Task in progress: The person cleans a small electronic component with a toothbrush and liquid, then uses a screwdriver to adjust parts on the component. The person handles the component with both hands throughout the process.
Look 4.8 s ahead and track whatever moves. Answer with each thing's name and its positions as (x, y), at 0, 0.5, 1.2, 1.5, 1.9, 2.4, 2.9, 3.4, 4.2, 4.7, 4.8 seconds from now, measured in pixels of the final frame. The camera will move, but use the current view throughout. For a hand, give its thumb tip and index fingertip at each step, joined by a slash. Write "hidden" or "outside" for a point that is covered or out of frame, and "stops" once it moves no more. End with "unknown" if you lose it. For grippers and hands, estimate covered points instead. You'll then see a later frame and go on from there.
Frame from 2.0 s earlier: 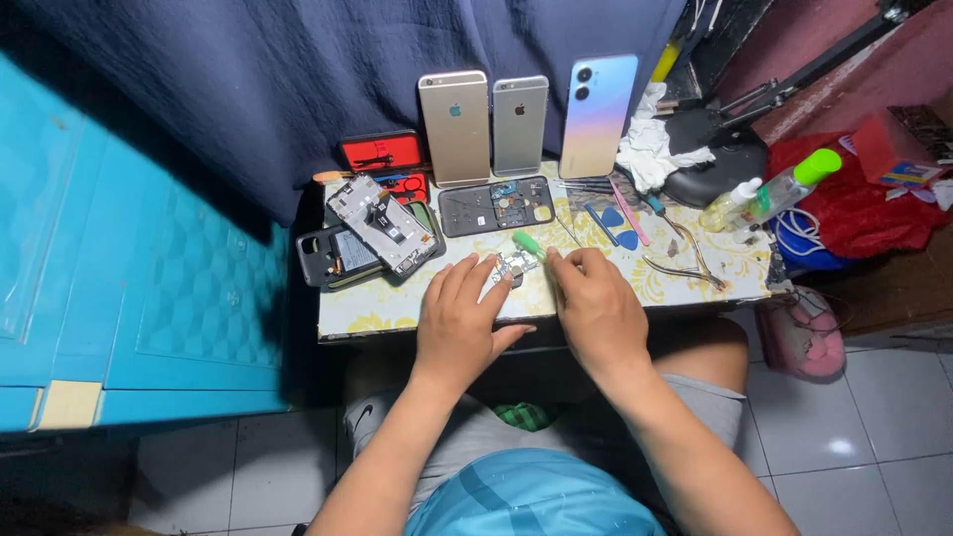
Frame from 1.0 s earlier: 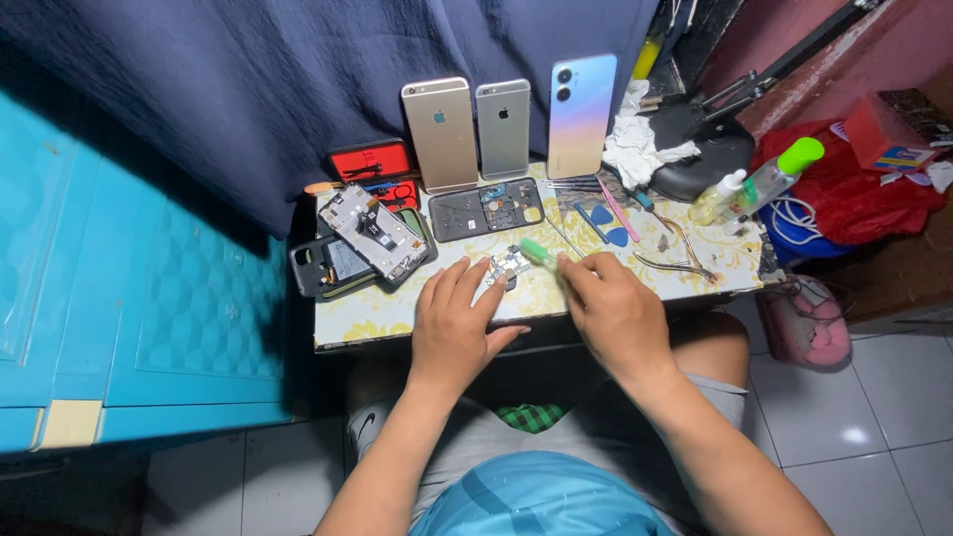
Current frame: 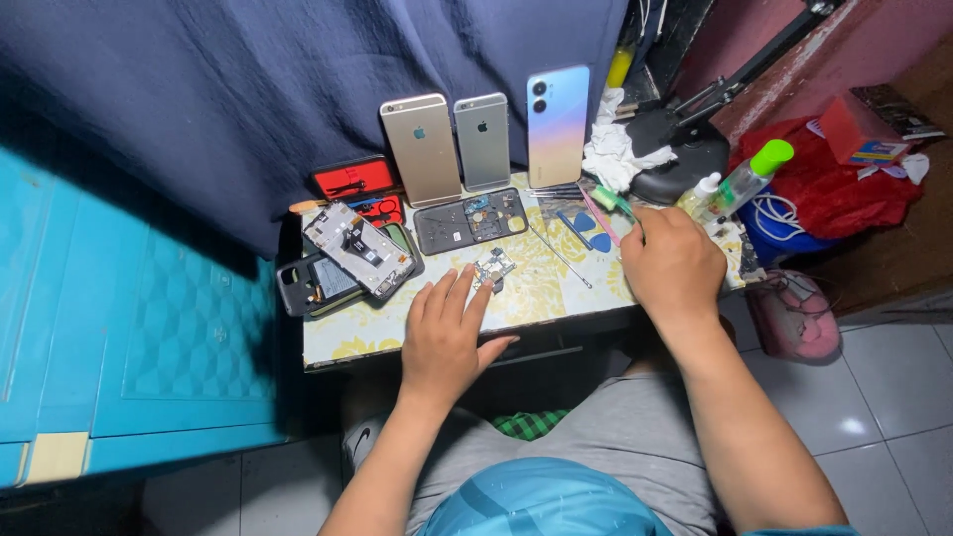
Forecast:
small flat silvery blade: hidden hidden hidden hidden hidden (552, 298) (503, 285) (507, 290) (598, 257) (537, 264) (520, 266)
left hand: (513, 337)/(490, 284) (522, 345)/(488, 281) (534, 394)/(501, 300) (535, 398)/(504, 301) (538, 402)/(504, 298) (560, 304)/(564, 279) (485, 268)/(495, 263) (493, 273)/(495, 271) (555, 261)/(549, 262) (498, 285)/(482, 267) (505, 302)/(486, 275)
right hand: (639, 226)/(639, 215) (646, 193)/(656, 200) (822, 182)/(819, 196) (762, 207)/(774, 219) (715, 232)/(731, 228) (560, 315)/(559, 293) (528, 328)/(534, 294) (511, 322)/(515, 283) (596, 267)/(603, 248) (527, 269)/(527, 252) (515, 271)/(516, 258)

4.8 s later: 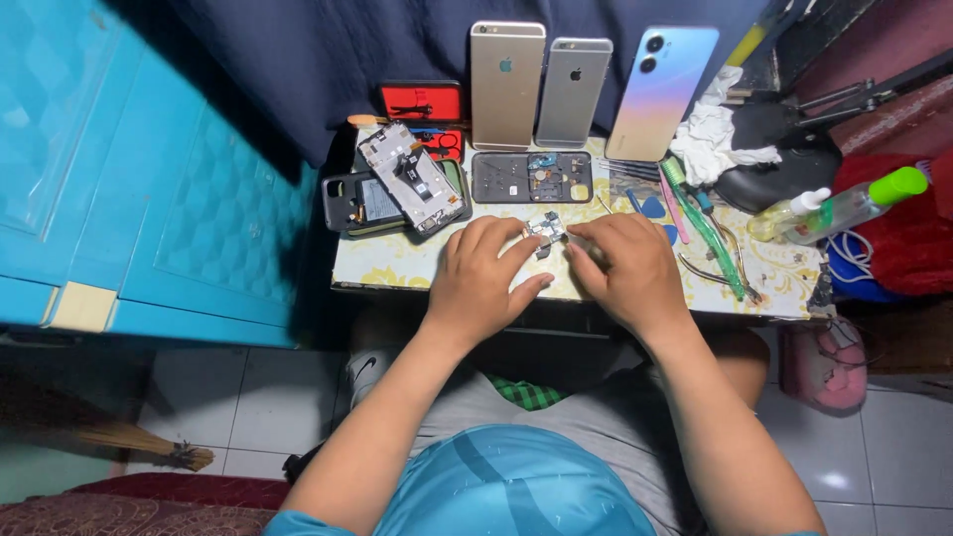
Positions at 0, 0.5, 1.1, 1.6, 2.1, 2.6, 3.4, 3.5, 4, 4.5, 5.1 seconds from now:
small flat silvery blade: (573, 240) (559, 243) (555, 242) (557, 244) (553, 233) (548, 234) (552, 230) (551, 231) (550, 226) (553, 231) (561, 230)

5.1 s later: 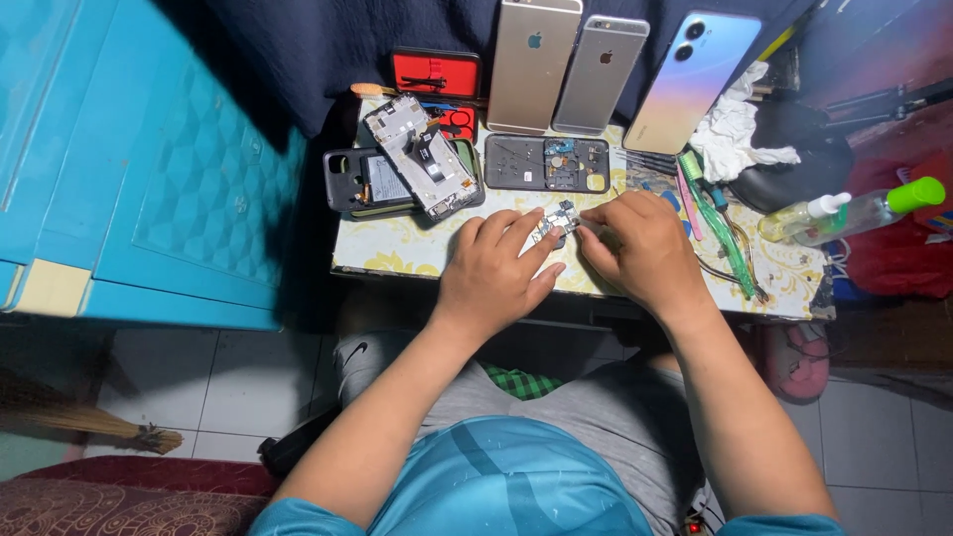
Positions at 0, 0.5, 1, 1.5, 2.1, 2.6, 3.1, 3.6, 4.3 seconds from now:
small flat silvery blade: (581, 222) (582, 236) (570, 212) (646, 274) (555, 279) (562, 267) (565, 275) (579, 286) (673, 292)
left hand: (566, 264)/(555, 235) (565, 264)/(557, 236) (566, 265)/(556, 237) (573, 272)/(569, 228) (566, 285)/(567, 259) (570, 276)/(573, 250) (566, 280)/(577, 254) (581, 291)/(590, 268) (665, 297)/(682, 242)
right hand: (580, 227)/(589, 220) (579, 241)/(590, 234) (570, 216)/(580, 208) (648, 272)/(657, 262) (637, 243)/(638, 230) (594, 264)/(586, 252) (588, 271)/(581, 270) (590, 287)/(597, 284) (662, 295)/(668, 288)

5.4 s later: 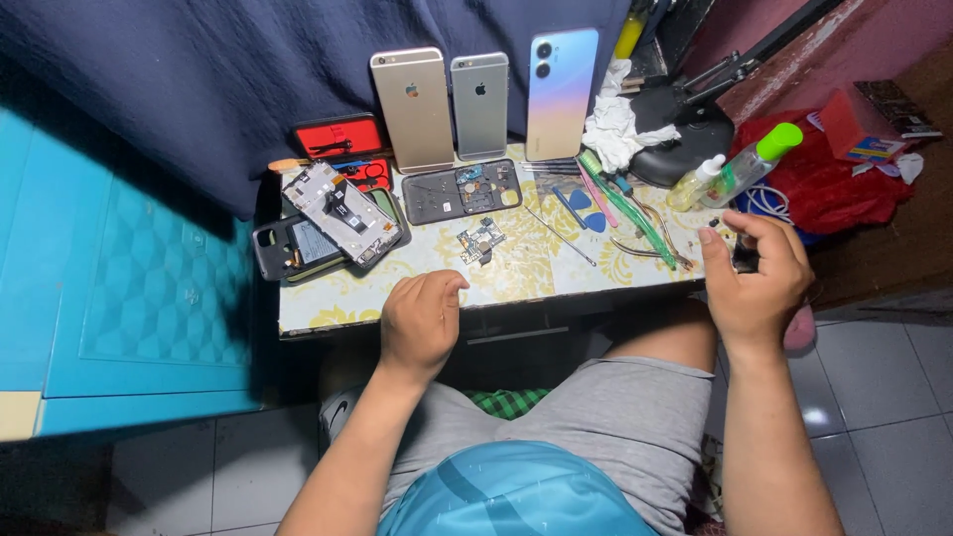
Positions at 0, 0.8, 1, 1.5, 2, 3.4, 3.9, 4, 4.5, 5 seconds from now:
green toothbrush: (631, 210) (624, 204) (591, 232) (535, 256) (548, 272) (759, 322) (532, 295) (497, 304) (461, 315) (463, 316)
clear bottle with green cap: (749, 165) (749, 165) (749, 165) (749, 165) (749, 165) (885, 158) (446, 277) (416, 292) (391, 285) (398, 286)
left hand: (451, 284)/(462, 288) (484, 276)/(460, 261) (495, 284)/(463, 251) (508, 299)/(474, 243) (551, 262)/(547, 285) (884, 168)/(922, 123) (482, 283)/(465, 251) (448, 292)/(433, 265) (405, 285)/(406, 269) (398, 289)/(413, 278)
right hand: (709, 227)/(727, 218) (628, 218)/(641, 205) (603, 240)/(606, 233) (550, 270)/(542, 248) (574, 299)/(563, 273) (744, 355)/(738, 343) (547, 321)/(532, 306) (516, 331)/(496, 309) (475, 332)/(455, 317) (480, 337)/(460, 318)

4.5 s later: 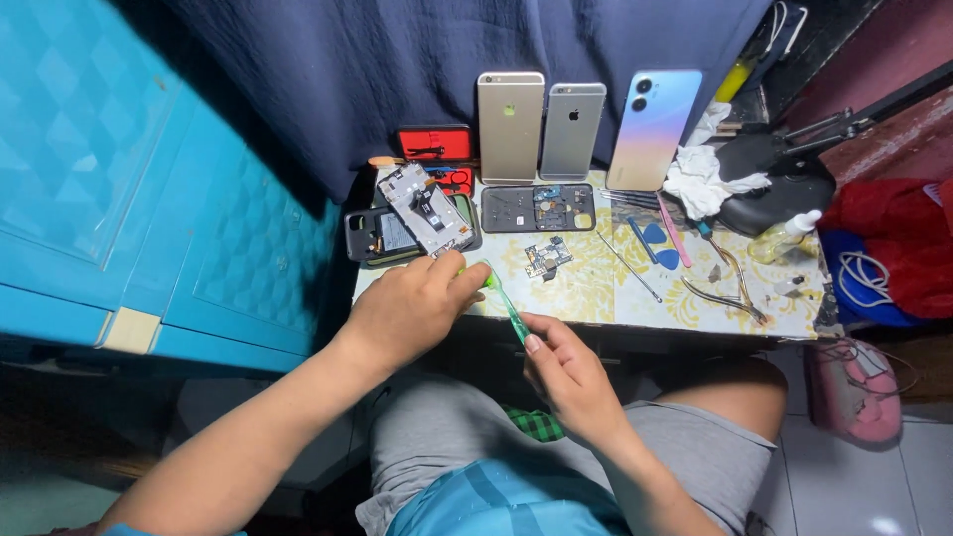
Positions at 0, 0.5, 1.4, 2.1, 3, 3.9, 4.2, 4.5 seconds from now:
green toothbrush: (518, 323) (520, 325) (530, 333) (536, 329) (566, 331) (605, 355) stops
clear bottle with green cap: (457, 283) (464, 285) (475, 291) (484, 290) (555, 253) hidden hidden hidden
left hand: (472, 285)/(475, 270) (465, 288)/(480, 280) (484, 298)/(489, 280) (495, 293)/(498, 279) (578, 254)/(589, 213) (852, 241)/(910, 199) (841, 243)/(890, 209) (850, 252)/(907, 204)
right hand: (529, 342)/(511, 324) (533, 347)/(516, 326) (543, 355)/(524, 330) (545, 348)/(527, 322) (580, 349)/(557, 325) (616, 365)/(595, 336) stops

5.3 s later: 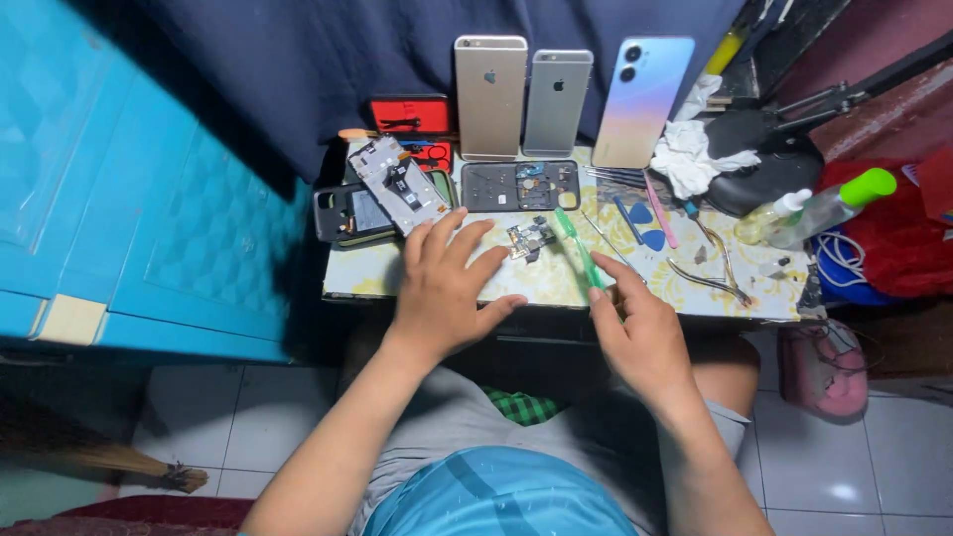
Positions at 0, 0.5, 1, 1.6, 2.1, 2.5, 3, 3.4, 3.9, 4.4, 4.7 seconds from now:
green toothbrush: (591, 271) (576, 272) (560, 276) (564, 267) (561, 266) (568, 267) (569, 269) (567, 274) stops
left hand: (529, 298)/(502, 256) (531, 307)/(526, 255) (530, 305)/(524, 258) (530, 305)/(523, 260) (530, 305)/(523, 261) (531, 308)/(524, 262) (530, 308)/(523, 261) (532, 308)/(525, 261) (530, 322)/(528, 259) (510, 322)/(528, 259) (509, 321)/(528, 259)
right hand: (598, 298)/(595, 259) (585, 290)/(582, 265) (569, 301)/(567, 276) (570, 287)/(569, 265) (568, 292)/(566, 267) (578, 292)/(575, 268) (582, 298)/(581, 276) (580, 303)/(579, 283) (585, 304)/(581, 270) (588, 309)/(581, 271) (582, 312)/(575, 273)

